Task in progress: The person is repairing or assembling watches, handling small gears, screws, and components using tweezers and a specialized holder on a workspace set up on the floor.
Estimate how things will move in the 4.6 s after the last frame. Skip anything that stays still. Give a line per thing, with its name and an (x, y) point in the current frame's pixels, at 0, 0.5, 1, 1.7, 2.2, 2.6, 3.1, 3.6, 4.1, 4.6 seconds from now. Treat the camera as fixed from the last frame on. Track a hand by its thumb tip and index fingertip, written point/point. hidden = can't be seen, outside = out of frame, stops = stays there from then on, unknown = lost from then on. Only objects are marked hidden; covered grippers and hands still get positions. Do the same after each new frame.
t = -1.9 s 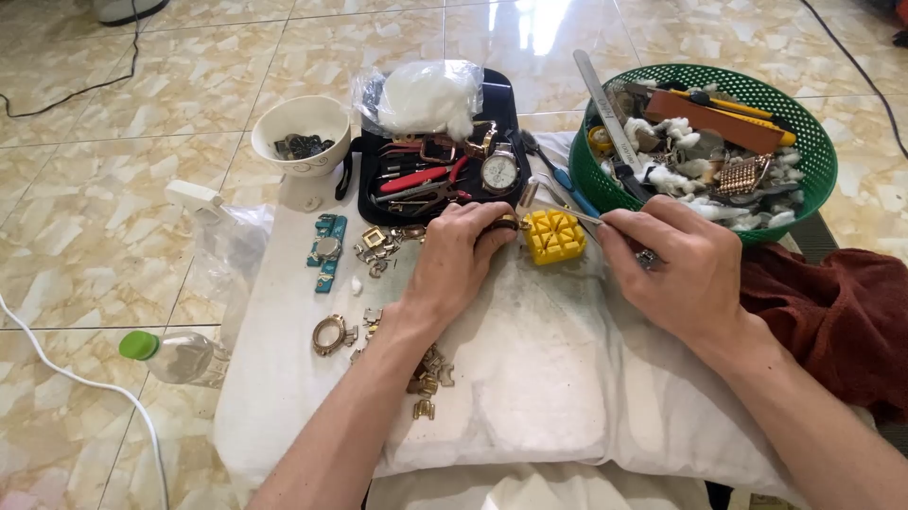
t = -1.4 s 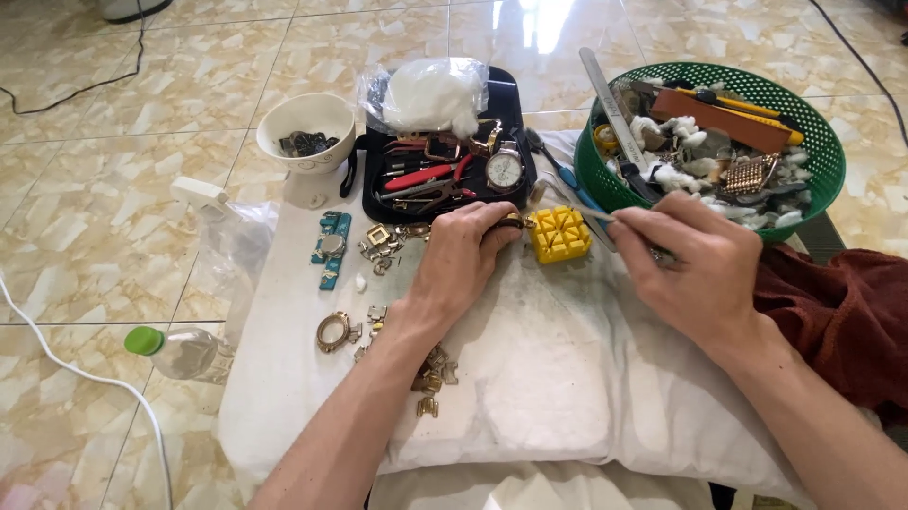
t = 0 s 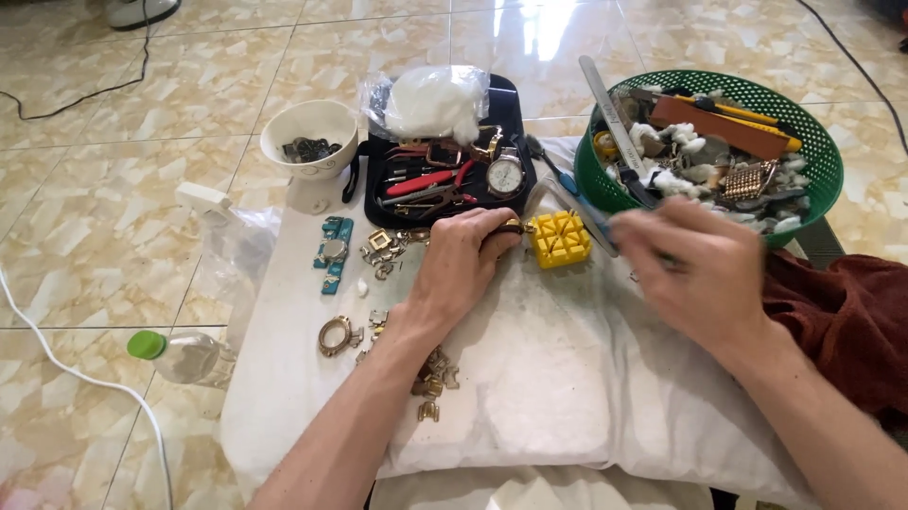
right hand: (623, 227)/(609, 223) (635, 221)/(634, 205) (624, 232)/(614, 221) (612, 240)/(609, 233) (617, 236)/(607, 234) (610, 240)/(603, 233) (612, 241)/(606, 238) (624, 229)/(621, 216) (611, 240)/(608, 234) (613, 242)/(604, 237)

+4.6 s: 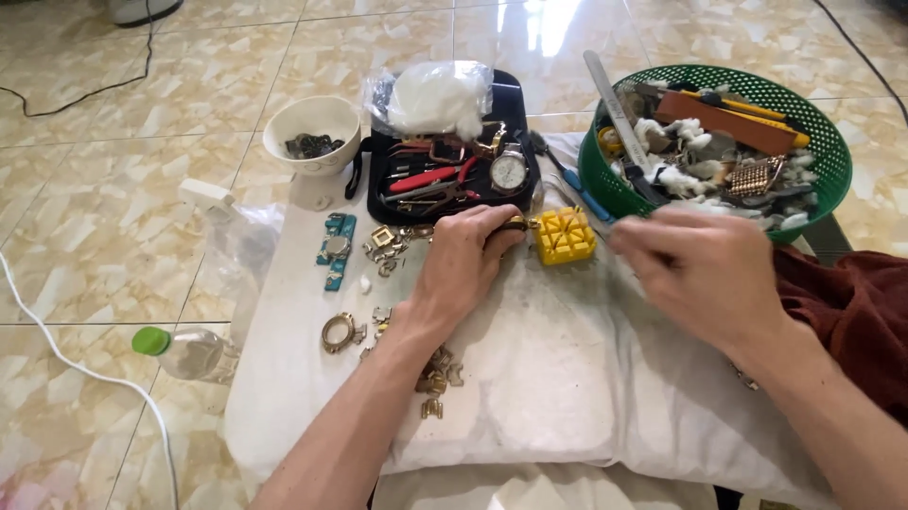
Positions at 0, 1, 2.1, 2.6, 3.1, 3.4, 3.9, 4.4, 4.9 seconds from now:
small metal hammer: (590, 221) (601, 203) (590, 219) (590, 221) (596, 212) (588, 223) (599, 213) (591, 229) (604, 212)
right hand: (617, 240)/(608, 234) (632, 224)/(627, 210) (625, 232)/(617, 225) (624, 233)/(611, 235) (630, 228)/(625, 212) (624, 238)/(614, 233) (632, 236)/(634, 218) (632, 245)/(626, 234) (638, 241)/(630, 217)

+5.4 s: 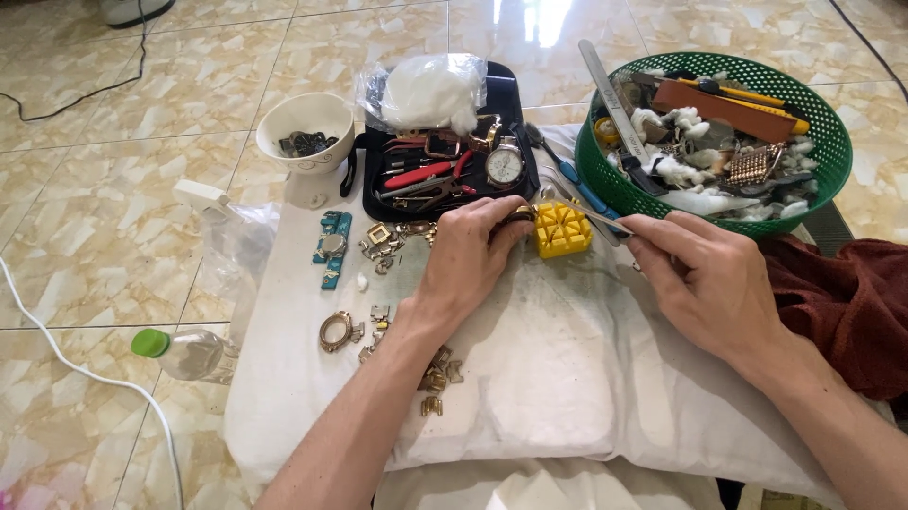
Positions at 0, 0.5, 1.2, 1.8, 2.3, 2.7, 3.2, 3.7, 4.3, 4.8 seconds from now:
small metal hammer: (596, 217) (598, 222) (598, 225) (601, 213) (608, 205) (602, 211) (607, 206) (594, 221) (593, 219) (605, 198)

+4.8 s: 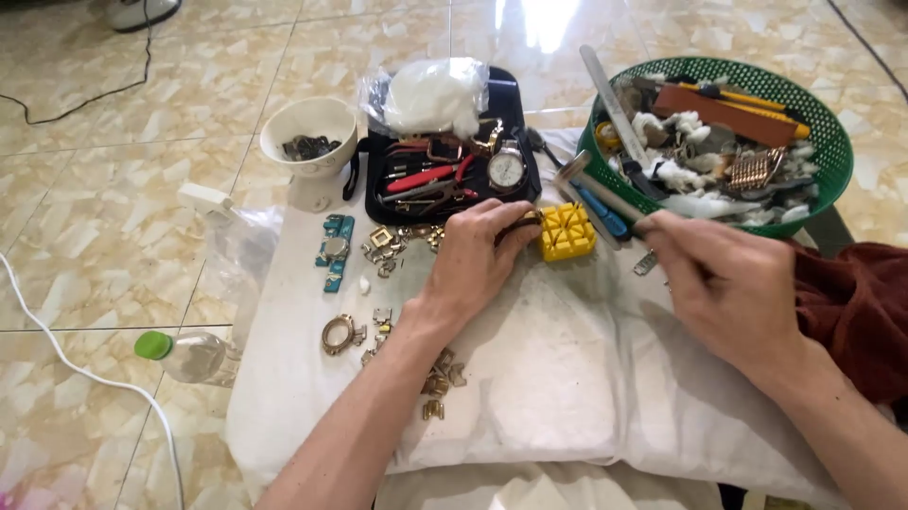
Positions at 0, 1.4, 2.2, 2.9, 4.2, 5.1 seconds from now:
small metal hammer: (613, 200) (611, 209) (610, 215) (614, 208) (605, 222) (616, 200)
right hand: (656, 243)/(644, 218) (655, 250)/(638, 230) (651, 255)/(634, 236) (652, 246)/(646, 221) (649, 255)/(636, 233) (661, 241)/(659, 215)

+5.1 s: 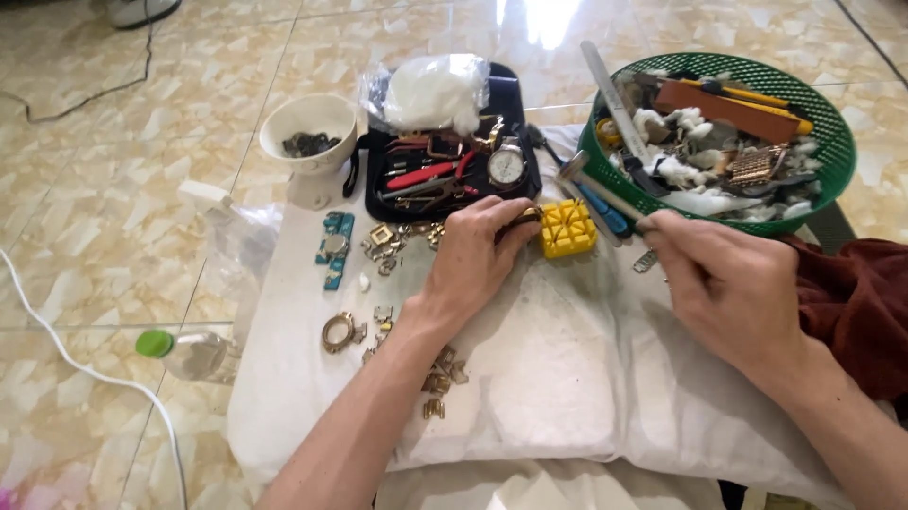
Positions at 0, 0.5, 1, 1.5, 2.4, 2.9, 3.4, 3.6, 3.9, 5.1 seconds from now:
small metal hammer: (613, 200) (613, 204) (594, 231) (588, 239) (587, 238) (587, 240) (564, 268) (562, 259) (556, 277) (556, 277)
gold watch case with blue center: (526, 214) (508, 202) (499, 195) (494, 190) (500, 195) (500, 193) (483, 197) (489, 199) (491, 204) (482, 184)
yellow slotted holder block: (567, 228) (567, 228) (567, 228) (567, 228) (567, 228) (567, 228) (567, 228) (567, 228) (558, 221) (542, 218)
left hand: (535, 230)/(535, 202) (518, 213)/(517, 188) (498, 188)/(508, 181) (513, 199)/(506, 177) (518, 196)/(514, 222) (517, 193)/(520, 222) (502, 214)/(504, 164) (509, 222)/(507, 169) (525, 216)/(511, 180) (496, 196)/(479, 154)
right hand: (658, 240)/(656, 214) (651, 242)/(648, 219) (628, 264)/(620, 239) (619, 271)/(613, 242) (621, 269)/(613, 242) (620, 271)/(611, 243) (592, 282)/(584, 258) (585, 267)/(590, 251) (576, 244)/(584, 242) (553, 236)/(554, 195)

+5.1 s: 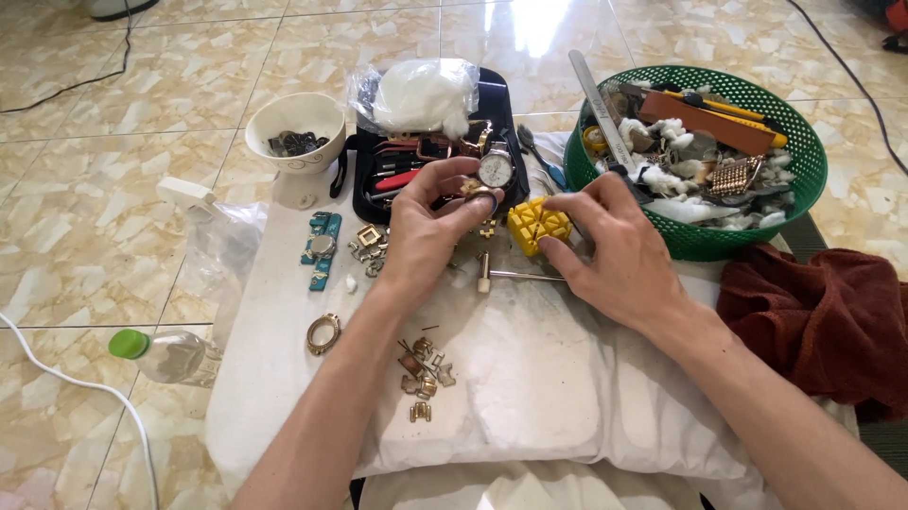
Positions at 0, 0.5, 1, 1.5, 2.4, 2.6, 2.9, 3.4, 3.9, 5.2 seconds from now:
gold watch case with blue center: (478, 190) (464, 200) (452, 184) (453, 192) (488, 191) (490, 199) (494, 207) (492, 211) (484, 211) (442, 202)
yellow slotted holder block: (538, 225) (529, 253) hidden hidden (532, 251) stops
small gold watch link: hidden hidden hidden hidden (526, 188) (521, 199) (518, 205) (512, 204) (505, 205) hidden
left hand: (492, 202)/(476, 160) (466, 191)/(453, 170) (446, 184)/(446, 166) (427, 178)/(449, 171) (490, 194)/(492, 165) (495, 199)/(499, 171) (501, 209)/(499, 174) (511, 220)/(506, 191) (507, 222)/(500, 194) (449, 197)/(452, 193)
right hand: (547, 242)/(548, 202) (512, 278)/(531, 233) (473, 229)/(485, 217) (469, 232)/(483, 228) (537, 200)/(533, 184) (534, 205)/(533, 190) (529, 214)/(528, 194) (522, 216)/(520, 199) (517, 212)/(513, 195) (516, 245)/(508, 213)

